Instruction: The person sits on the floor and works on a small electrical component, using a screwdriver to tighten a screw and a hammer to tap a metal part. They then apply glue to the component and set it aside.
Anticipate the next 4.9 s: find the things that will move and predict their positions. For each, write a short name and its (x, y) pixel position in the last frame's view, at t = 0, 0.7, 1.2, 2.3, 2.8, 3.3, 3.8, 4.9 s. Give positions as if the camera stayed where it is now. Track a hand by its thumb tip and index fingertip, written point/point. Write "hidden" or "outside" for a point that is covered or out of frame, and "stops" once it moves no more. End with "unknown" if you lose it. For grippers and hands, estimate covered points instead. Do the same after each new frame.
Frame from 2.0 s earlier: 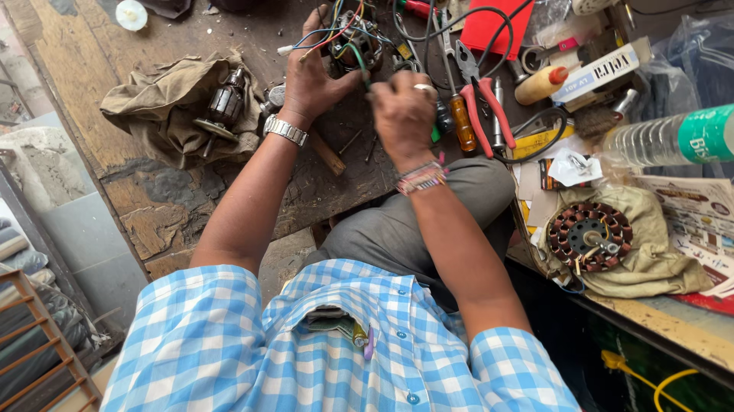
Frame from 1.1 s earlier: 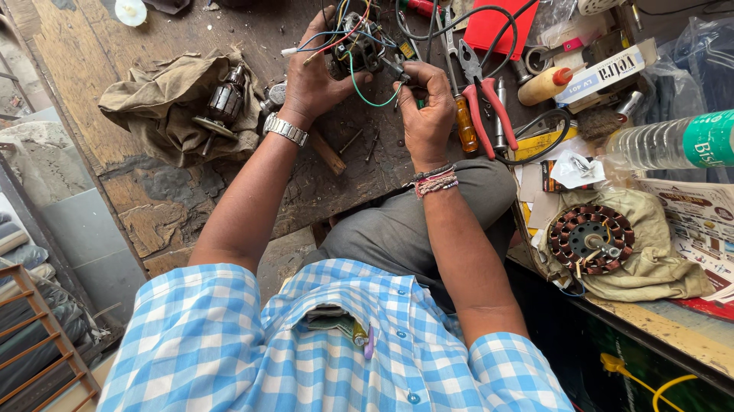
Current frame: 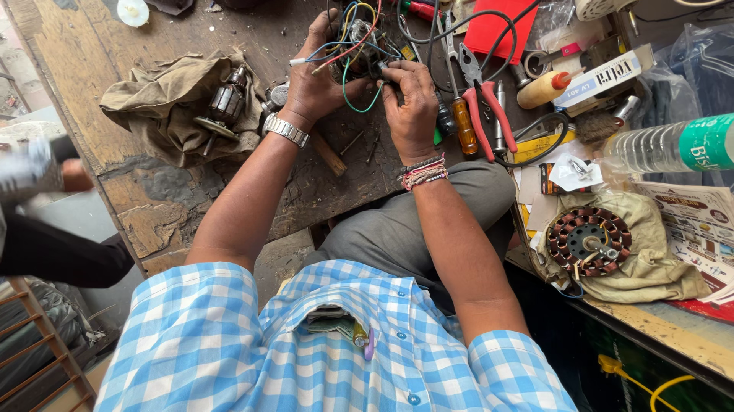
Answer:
small black brush holder on green wire: (382, 69) (396, 76) (384, 78) (383, 85) (380, 88) (380, 88) (375, 88) (377, 95)
left hand: (371, 83)/(331, 9) (364, 70)/(324, 2) (339, 71)/(304, 41) (385, 100)/(378, 77) (381, 101)/(377, 78) (380, 102)/(377, 77) (370, 94)/(373, 80) (369, 89)/(368, 94)
right hand: (381, 84)/(384, 71) (400, 81)/(406, 68) (387, 85)/(393, 74) (396, 84)/(395, 78) (401, 77)/(403, 87) (403, 88)/(403, 63) (374, 103)/(380, 80) (374, 108)/(379, 81)

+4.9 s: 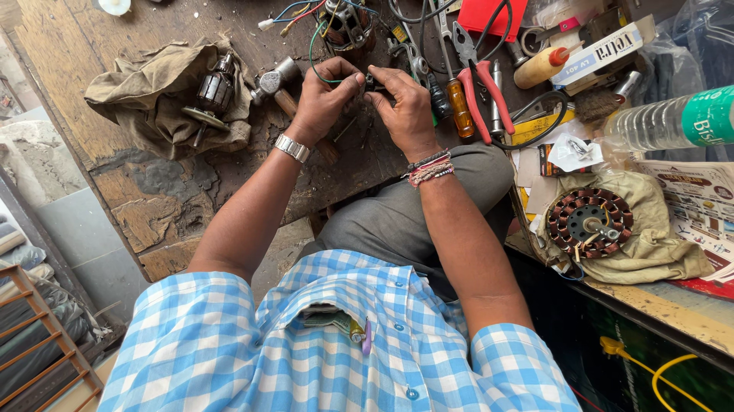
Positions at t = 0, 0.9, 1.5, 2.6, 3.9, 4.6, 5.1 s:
green-handled screwdriver: hidden hidden (428, 83) (428, 83) (437, 99) (436, 86) (426, 88)
silver metal motor bracket: (413, 55) (413, 55) (413, 55) (412, 62) (426, 68) stops
right hand: (367, 96)/(371, 67) (467, 63)/(484, 48) (434, 106)/(440, 84) (399, 84)/(415, 88) (415, 101)/(449, 67) (419, 83)/(426, 76) (407, 84)/(416, 77)

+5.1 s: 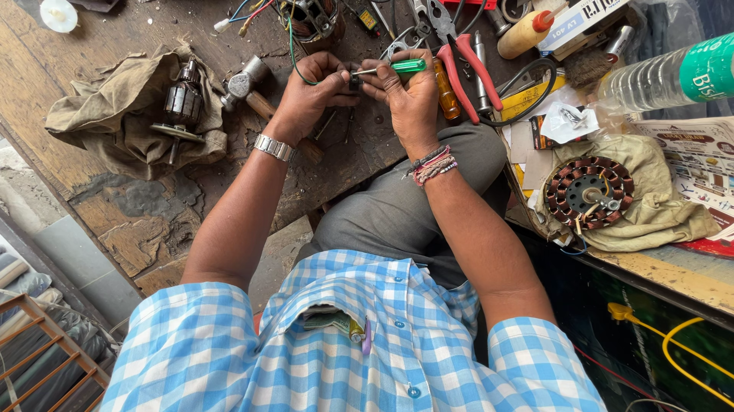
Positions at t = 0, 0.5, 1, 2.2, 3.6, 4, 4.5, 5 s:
green-handled screwdriver: (399, 68) (403, 67) (403, 68) (376, 92) (400, 68) (389, 67) stops
right hand: (383, 67)/(392, 58) (386, 62)/(394, 57) (387, 62)/(395, 61) (359, 92)/(359, 71) (397, 69)/(394, 56) (386, 68)/(384, 59) stops

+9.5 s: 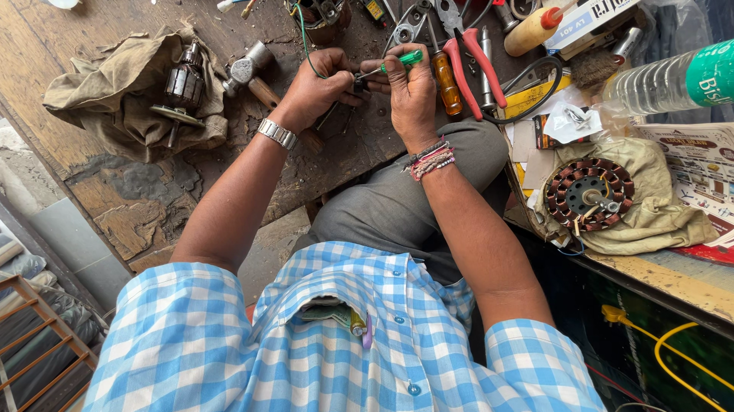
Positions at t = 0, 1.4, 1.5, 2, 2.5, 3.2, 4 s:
green-handled screwdriver: (397, 63) (399, 61) (410, 60) (376, 91) (380, 89) stops
right hand: (391, 60)/(389, 58) (388, 55)/(389, 53) (408, 51)/(402, 51) (357, 102)/(361, 62) (357, 98)/(359, 66) (368, 87)/(369, 64) (364, 85)/(367, 70)

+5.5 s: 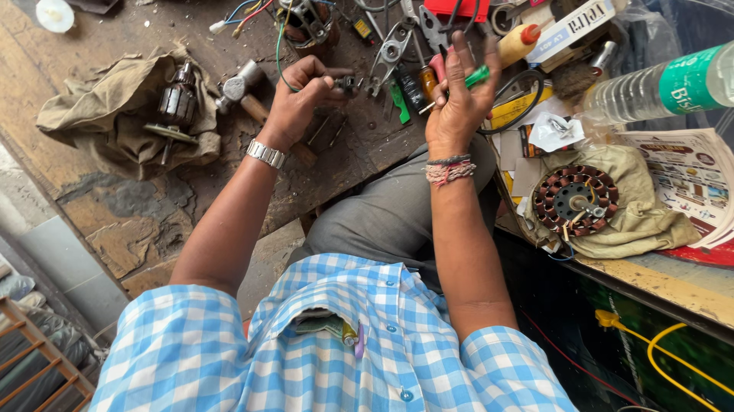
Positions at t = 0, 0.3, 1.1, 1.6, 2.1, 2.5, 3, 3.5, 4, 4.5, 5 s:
small black brush holder on green wire: (346, 85) (351, 87) (346, 90) (348, 91) (349, 91) (351, 91) (345, 84) (320, 72) stops
green-handled screwdriver: (464, 85) (384, 99) (370, 102) (367, 103) (365, 104) (365, 104) (402, 91) (412, 84) (393, 96) (406, 93) (380, 93)
left hand: (328, 79)/(325, 82) (330, 78)/(326, 83) (338, 85)/(334, 90) (338, 87)/(334, 94) (342, 89)/(341, 92) (345, 87)/(347, 89) (341, 85)/(334, 86) (312, 63)/(297, 58) (278, 63)/(264, 39) (271, 66)/(262, 40) (271, 66)/(261, 36)
right hand: (454, 61)/(480, 42) (358, 99)/(365, 70) (353, 98)/(353, 80) (353, 99)/(354, 83) (354, 101)/(354, 83) (356, 99)/(355, 81) (386, 72)/(386, 57) (391, 68)/(405, 45) (371, 100)/(377, 74) (380, 84)/(392, 88) (353, 94)/(369, 89)

